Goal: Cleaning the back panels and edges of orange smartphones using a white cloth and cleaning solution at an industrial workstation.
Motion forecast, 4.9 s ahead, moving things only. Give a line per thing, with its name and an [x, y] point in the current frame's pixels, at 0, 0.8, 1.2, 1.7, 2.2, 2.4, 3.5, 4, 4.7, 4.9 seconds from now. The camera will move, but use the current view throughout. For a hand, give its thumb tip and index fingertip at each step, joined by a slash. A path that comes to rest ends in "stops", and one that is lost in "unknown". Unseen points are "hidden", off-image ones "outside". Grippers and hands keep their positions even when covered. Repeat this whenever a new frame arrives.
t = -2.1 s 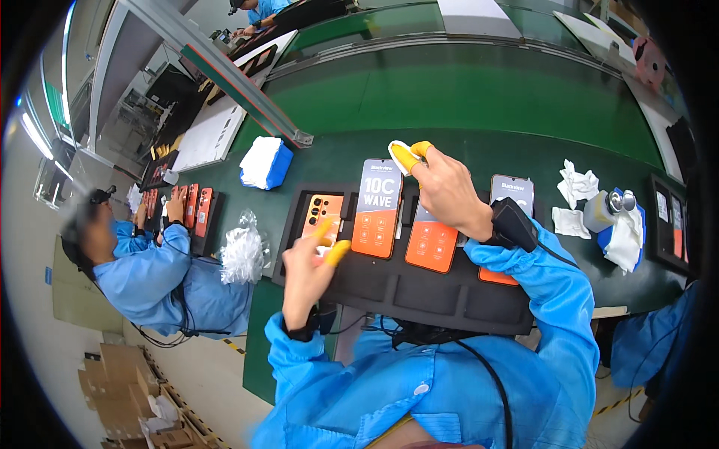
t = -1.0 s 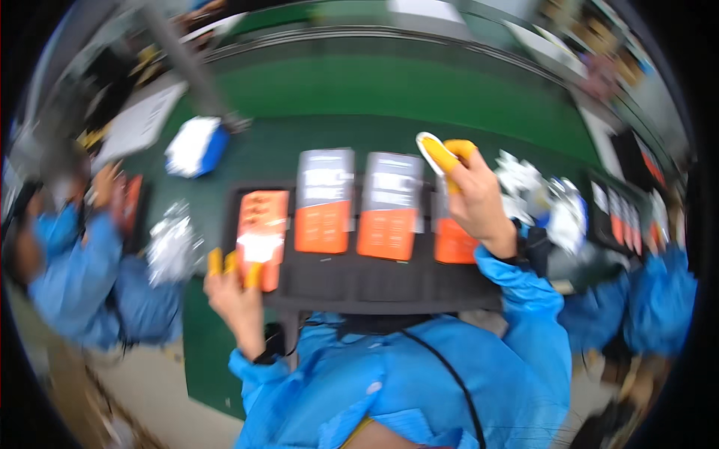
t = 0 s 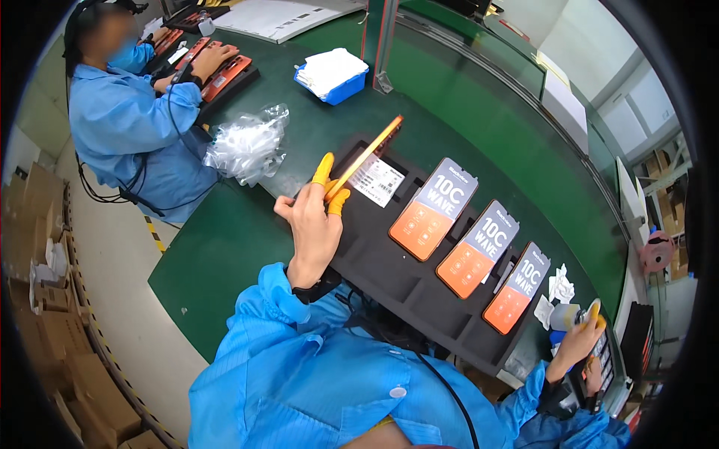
orange smartphone: [364, 158] [366, 164] [367, 160] [383, 143] [477, 108] [468, 127] [435, 140] [428, 125] [424, 130] [425, 131]
white cleaning cloth: [593, 309] [390, 140] [376, 142] [395, 122] [506, 95] [486, 128] [447, 135] [420, 146] [405, 144] [452, 118]
left hand: [339, 195]/[332, 174] [338, 202]/[333, 193] [333, 200]/[327, 190] [364, 161]/[355, 155] [433, 134]/[438, 113] [426, 141]/[430, 118] [418, 143]/[432, 147] [401, 130]/[423, 137] [395, 130]/[422, 136] [396, 130]/[421, 128]
right hand: [584, 322]/[598, 299] [396, 173]/[394, 160] [383, 176]/[379, 160] [400, 149]/[395, 132] [479, 139]/[501, 94] [477, 169]/[486, 129] [451, 179]/[449, 150] [426, 188]/[424, 154] [414, 191]/[416, 181] [445, 161]/[450, 146]

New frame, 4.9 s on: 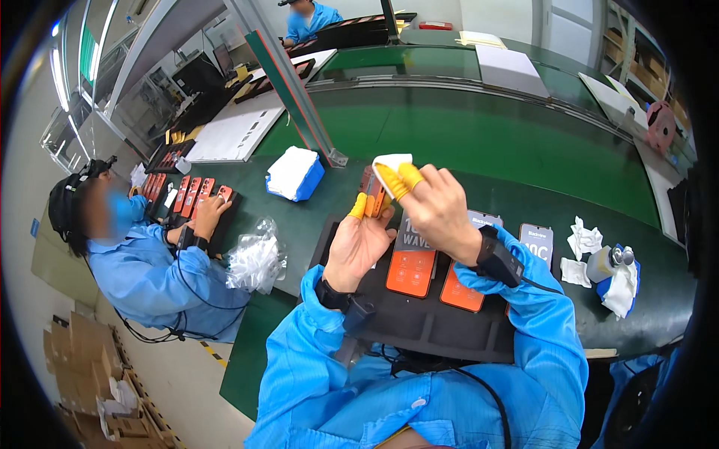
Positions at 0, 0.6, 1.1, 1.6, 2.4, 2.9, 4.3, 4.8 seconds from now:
orange smartphone: [373, 192] [380, 199] [332, 201] [348, 233] stops
white cleaning cloth: [391, 167] [392, 166] [378, 194] [407, 158] [460, 227] [457, 235] [455, 218] [466, 198]
left hand: [357, 200]/[374, 188] [363, 198]/[381, 190] [330, 211]/[330, 206] [364, 253]/[360, 254] [448, 212]/[447, 206] [448, 224]/[449, 212] [443, 211]/[446, 195] [436, 202]/[453, 211]
right hand: [404, 206]/[401, 192] [404, 212]/[405, 202] [397, 226]/[385, 207] [436, 192]/[416, 167] [467, 220]/[454, 215] [473, 212]/[461, 204] [468, 210]/[458, 207] [474, 216]/[469, 204]

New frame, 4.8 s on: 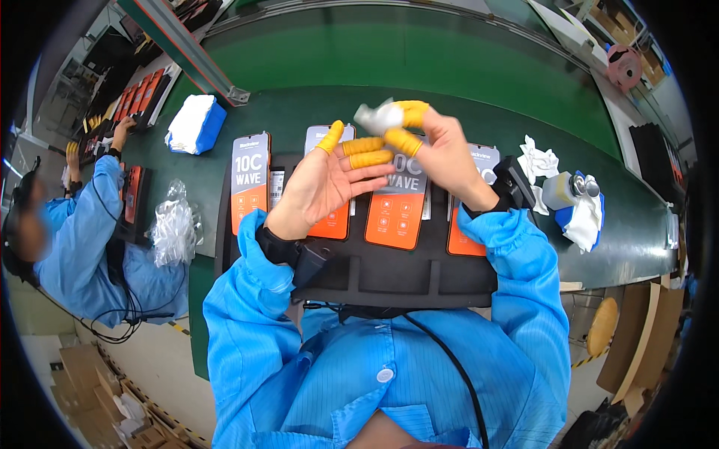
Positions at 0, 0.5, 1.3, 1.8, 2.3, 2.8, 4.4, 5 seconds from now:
white cleaning cloth: [380, 117] [379, 135] [571, 175] [571, 168] [484, 152] [462, 194] [436, 245] [414, 125]
left hand: [342, 125]/[368, 133] [361, 138]/[365, 114] [444, 289]/[452, 268] [454, 291]/[451, 264] [451, 287]/[440, 272] [457, 287]/[444, 277] [444, 285]/[443, 269] [382, 265]/[372, 253]
right hand: [392, 136]/[384, 123] [403, 121]/[384, 118] [576, 184]/[576, 172] [580, 182]/[582, 174] [508, 165]/[506, 149] [485, 207]/[481, 193] [464, 248]/[455, 241] [435, 136]/[433, 124]

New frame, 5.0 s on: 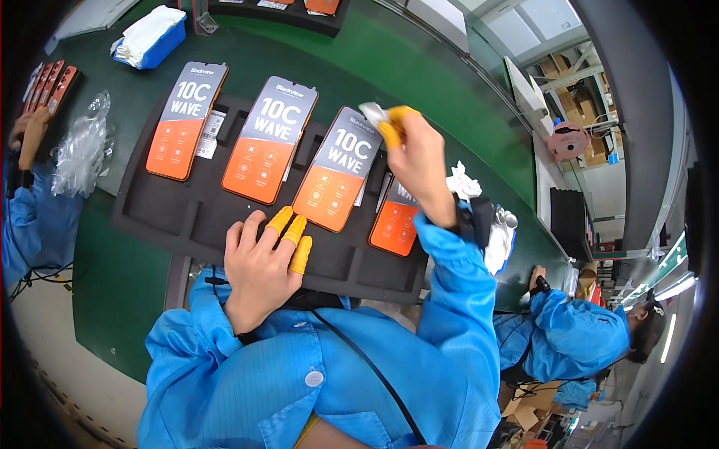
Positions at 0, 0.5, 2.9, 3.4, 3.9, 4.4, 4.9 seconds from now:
white cleaning cloth: [374, 114] [355, 118] [288, 218] [298, 80] [276, 81] [285, 114] [259, 78]
left hand: [300, 243]/[292, 228] [300, 244]/[295, 223] [289, 241]/[283, 226] [251, 224]/[244, 212] [251, 228]/[243, 219] [252, 230]/[247, 220] [257, 228]/[249, 216]
right hand: [390, 132]/[393, 121] [372, 131]/[374, 120] [323, 219]/[315, 211] [314, 99]/[314, 90] [294, 100]/[292, 89] [299, 132]/[296, 119] [277, 87]/[275, 77]

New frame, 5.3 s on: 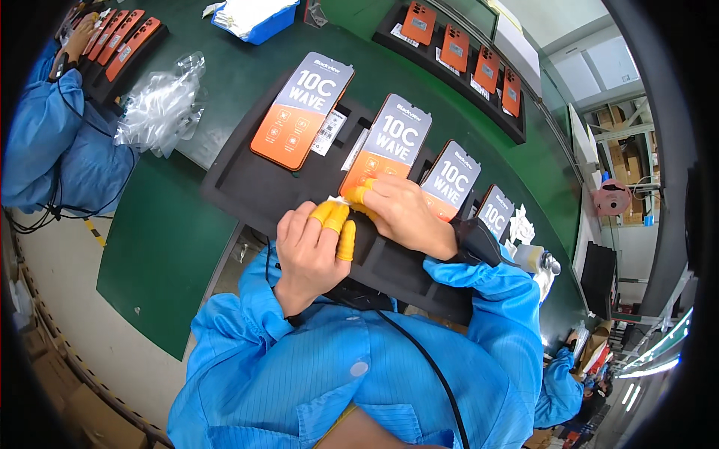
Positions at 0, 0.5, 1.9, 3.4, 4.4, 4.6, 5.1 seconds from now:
white cleaning cloth: [339, 201] [404, 97] [550, 251] [298, 62] [295, 60] [275, 95] [268, 197]
left hand: [349, 228]/[336, 222] [343, 226]/[335, 199] [237, 176]/[226, 159] [279, 223]/[274, 217] [272, 207]/[266, 205] [269, 204]/[265, 198] [251, 206]/[245, 173]
right hand: [365, 209]/[363, 201] [418, 111]/[422, 102] [545, 263]/[553, 256] [316, 84]/[315, 75] [315, 70]/[312, 59] [295, 106]/[291, 93] [298, 198]/[290, 193]

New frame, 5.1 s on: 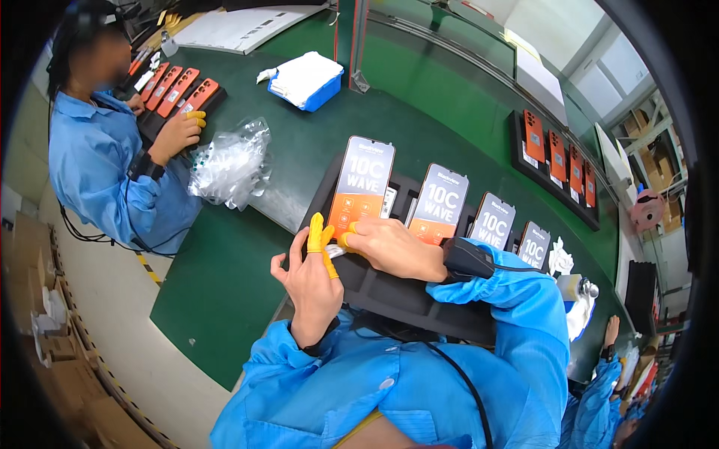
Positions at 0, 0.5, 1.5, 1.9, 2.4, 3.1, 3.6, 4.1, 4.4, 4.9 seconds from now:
orange smartphone: [436, 211] [436, 211] [436, 211] [436, 211] [436, 211] [435, 218] [456, 219] [431, 209] [432, 203] [432, 203]
orange smartphone: [528, 256] [528, 256] [525, 263] [543, 266] [533, 254] stops
white cleaning cloth: [335, 249] [497, 240] [552, 303] hidden hidden hidden hidden hidden hidden hidden
left hand: [322, 257]/[316, 229] [308, 247]/[306, 228] [478, 263]/[484, 238] [462, 228]/[461, 201] [390, 216]/[385, 201] [368, 221]/[360, 191] [327, 194]/[336, 169] [320, 206]/[321, 174] [304, 241]/[304, 220] [344, 273]/[345, 252]
right hand: [362, 250]/[355, 245] [512, 263]/[521, 249] [503, 274]/[524, 259] [542, 280]/[549, 263] [536, 272]/[545, 255] [407, 242]/[415, 233] [455, 237]/[467, 222] [431, 225]/[441, 217] [345, 237]/[351, 224] [351, 215]/[355, 206]

